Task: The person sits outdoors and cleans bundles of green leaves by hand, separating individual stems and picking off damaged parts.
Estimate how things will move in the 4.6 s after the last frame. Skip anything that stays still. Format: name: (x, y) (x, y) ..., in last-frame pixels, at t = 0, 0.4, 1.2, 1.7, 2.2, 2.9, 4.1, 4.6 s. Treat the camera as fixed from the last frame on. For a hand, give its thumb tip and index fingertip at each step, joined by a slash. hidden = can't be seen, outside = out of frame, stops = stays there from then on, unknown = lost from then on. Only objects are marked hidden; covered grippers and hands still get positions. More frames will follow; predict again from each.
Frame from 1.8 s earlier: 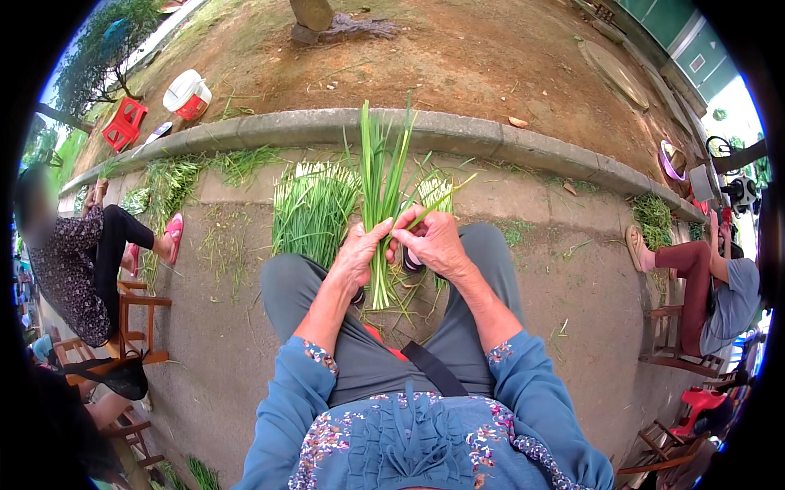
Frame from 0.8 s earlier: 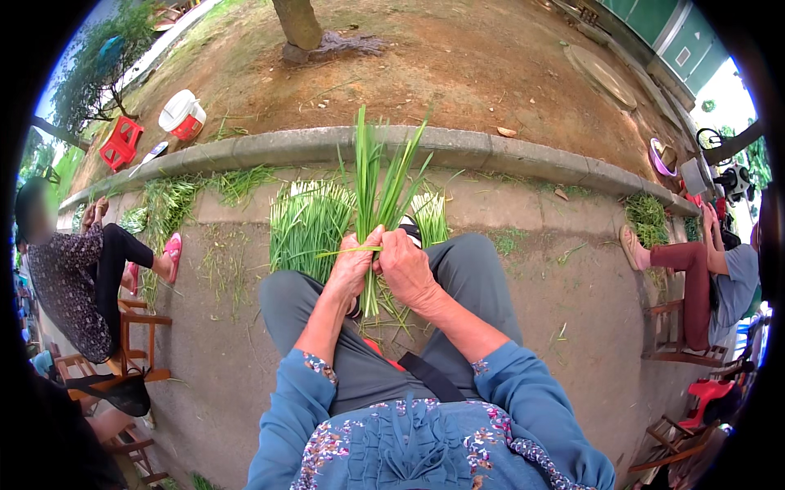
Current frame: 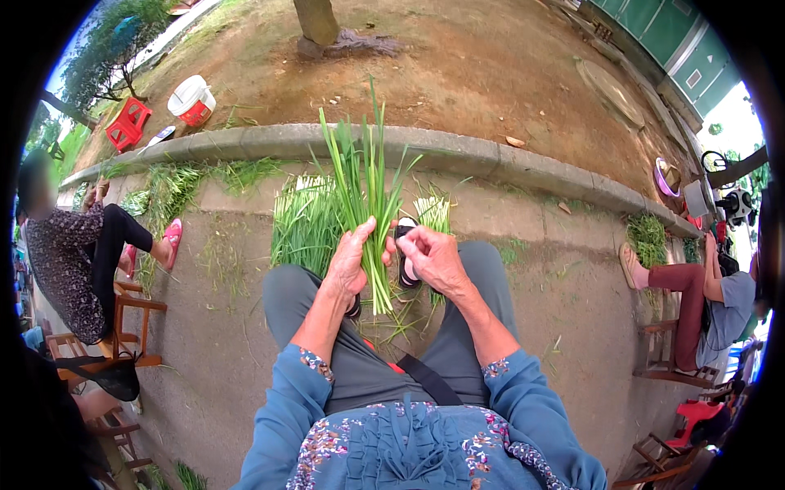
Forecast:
bunch of green garlic chives: (369, 220) (378, 226) (383, 232) (387, 234) (388, 234) (387, 233) (371, 226) (375, 226)
single yellowish chive leaf: hidden hidden hidden hidden hidden (436, 189) (450, 222) (453, 212)
left hand: (370, 219)/(391, 225) (381, 226)/(394, 230) (382, 226)/(393, 228) (386, 228)/(400, 230) stops
right hand: (399, 248)/(403, 250) (394, 244)/(396, 235) (397, 240)/(403, 233) (398, 233)/(409, 233) (405, 233)/(409, 237) (403, 229)/(406, 236) (404, 243)/(404, 243) (414, 229)/(415, 231)

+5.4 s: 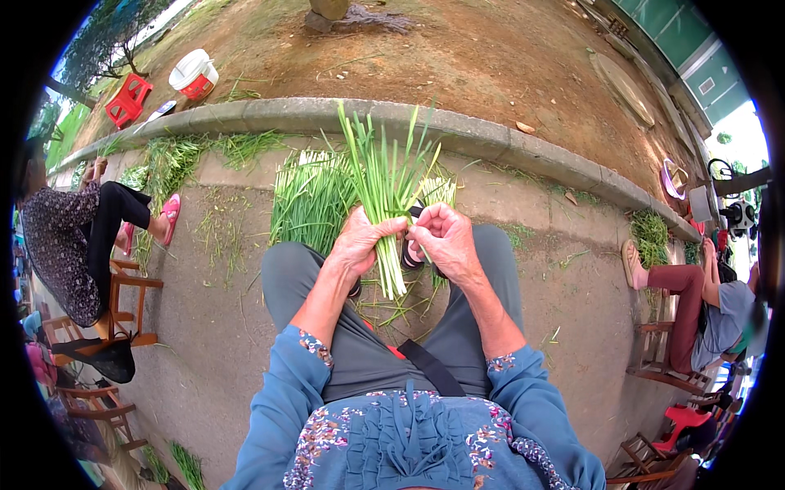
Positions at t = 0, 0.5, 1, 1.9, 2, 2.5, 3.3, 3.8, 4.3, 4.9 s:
bunch of green garlic chives: (383, 206) (382, 208) (383, 206) (355, 195) (354, 195) (354, 192) (384, 201) (371, 202) (342, 196) (375, 196)
single yellowish chive leaf: (423, 186) (427, 180) (413, 190) (405, 215) (416, 259) (380, 328) hidden hidden hidden hidden
left hand: (401, 215)/(398, 203) (396, 215)/(403, 194) (401, 216)/(407, 198) (376, 206)/(378, 193) (374, 204)/(376, 194) (375, 203)/(376, 191) (404, 219)/(406, 206) (386, 209)/(390, 199) (359, 197)/(359, 186) (376, 200)/(399, 199)
right hand: (413, 227)/(421, 224) (413, 225)/(411, 217) (403, 229)/(408, 221) (419, 265)/(425, 261) (434, 297)/(438, 290) (424, 275)/(428, 276) (409, 228)/(415, 226) (410, 236)/(415, 230) (441, 277)/(447, 274) (415, 239)/(417, 241)

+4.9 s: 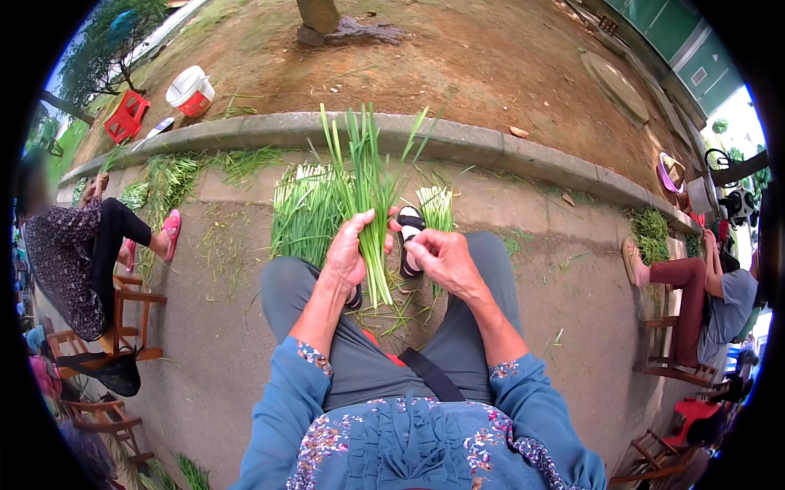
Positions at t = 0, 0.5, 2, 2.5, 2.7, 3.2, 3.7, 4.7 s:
bunch of green garlic chives: (369, 208) (393, 217) (409, 222) (401, 222) (397, 219) (352, 214) (339, 202) (386, 213)
single green chive stalk: hidden hidden hidden hidden (441, 191) (479, 215) (481, 209) hidden
left hand: (370, 211)/(393, 210) (387, 228)/(412, 225) (414, 237)/(419, 245) (409, 231)/(418, 234) (407, 230)/(413, 220) (362, 207)/(361, 210) (346, 199)/(349, 201) (385, 215)/(400, 220)
right hand: (410, 248)/(413, 250) (415, 232)/(412, 233) (414, 220)/(414, 221) (421, 216)/(423, 220) (429, 212)/(430, 218) (474, 216)/(471, 220) (478, 204)/(476, 214) (408, 223)/(408, 223)

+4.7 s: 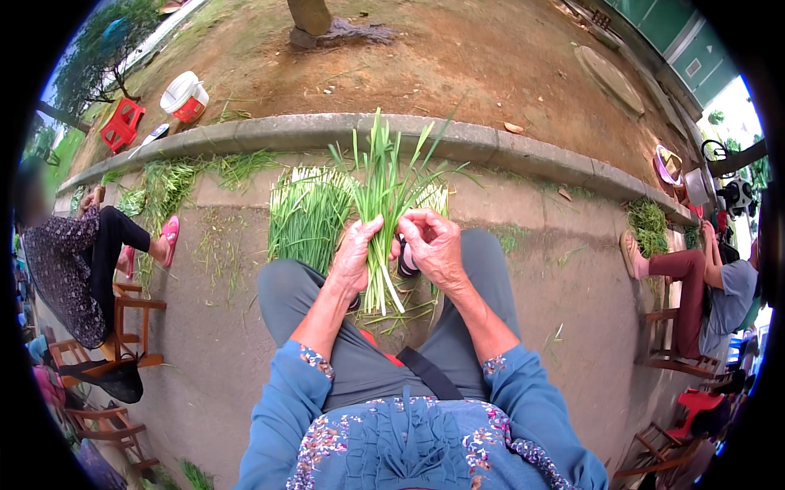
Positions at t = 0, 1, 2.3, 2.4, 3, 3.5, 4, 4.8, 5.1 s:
bunch of green garlic chives: (380, 213) (398, 219) (386, 225) (384, 226) (395, 228) (407, 240) (389, 229) stops
left hand: (379, 215)/(394, 220) (399, 231)/(408, 236) (398, 227)/(402, 218) (397, 226)/(400, 216) (412, 248)/(412, 228) (415, 272)/(416, 250) (404, 240)/(402, 236) (406, 244)/(407, 230) (407, 246)/(406, 234)
right hand: (402, 222)/(403, 223) (407, 219)/(412, 222) (418, 212)/(420, 213) (422, 209)/(423, 209) (441, 199)/(440, 197) (461, 193)/(459, 192) (441, 200)/(440, 198) (419, 214)/(426, 205) (415, 218)/(425, 210)

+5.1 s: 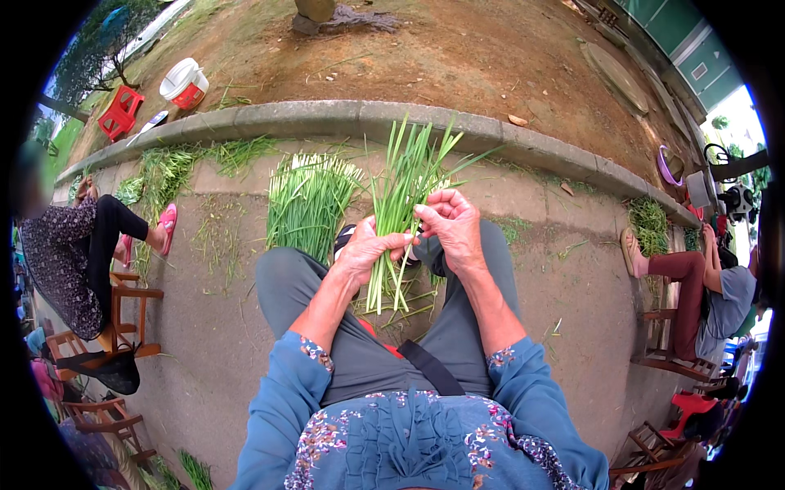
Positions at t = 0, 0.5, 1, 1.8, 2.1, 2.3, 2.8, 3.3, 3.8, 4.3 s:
bunch of green garlic chives: (395, 214) (395, 215) (382, 212) (366, 209) (363, 207) (337, 199) (348, 194) (365, 195) (362, 207) (351, 197)
single green chive leaf: hidden hidden (456, 185) (426, 240) (430, 270) (396, 302) hidden hidden hidden hidden
left hand: (410, 236)/(409, 224) (409, 232)/(410, 224) (400, 221)/(396, 217) (382, 214)/(380, 214) (379, 214)/(375, 212) (354, 199)/(348, 199) (365, 199)/(362, 197) (379, 202)/(383, 208) (390, 213)/(394, 212) (372, 203)/(379, 196)
right hand: (420, 208)/(429, 200) (421, 205)/(430, 197) (416, 213)/(426, 204) (395, 253)/(401, 251) (396, 263)/(399, 261) (395, 316)/(394, 312) (403, 238)/(406, 242) (375, 260)/(377, 242) (406, 245)/(406, 217) (383, 268)/(390, 233)

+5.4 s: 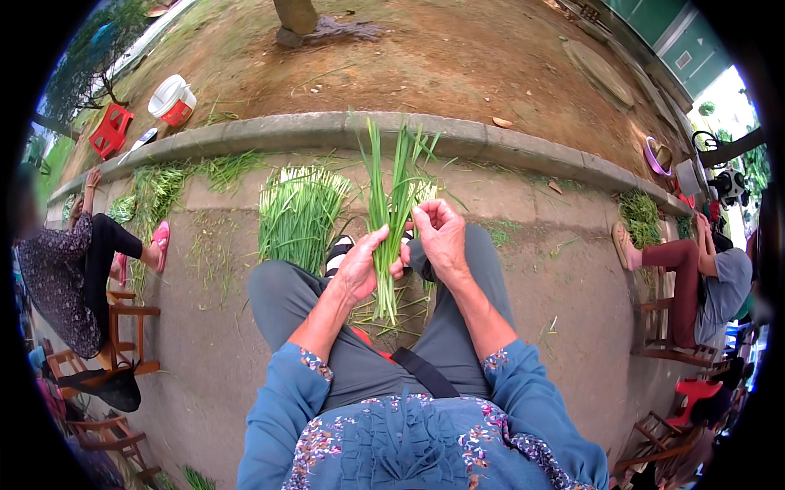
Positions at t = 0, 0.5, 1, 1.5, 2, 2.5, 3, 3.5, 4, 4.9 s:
bunch of green garlic chives: (390, 220) (391, 223) (394, 223) (396, 221) (390, 214) (396, 217) (404, 210) (410, 213) (409, 213) (403, 210)
left hand: (384, 225)/(410, 228) (386, 227)/(411, 239) (387, 227)/(403, 243) (394, 234)/(404, 247) (391, 227)/(412, 237) (395, 232)/(410, 244) (393, 228)/(407, 245) (397, 235)/(405, 250) (397, 234)/(405, 251) (393, 230)/(400, 246)
right hand: (415, 209)/(415, 211) (409, 207)/(408, 205) (404, 213)/(408, 209) (398, 219)/(410, 213) (466, 185)/(462, 187) (460, 184)/(457, 183) (467, 184)/(464, 181) (462, 185)/(468, 177) (445, 191)/(447, 190) (435, 196)/(425, 194)

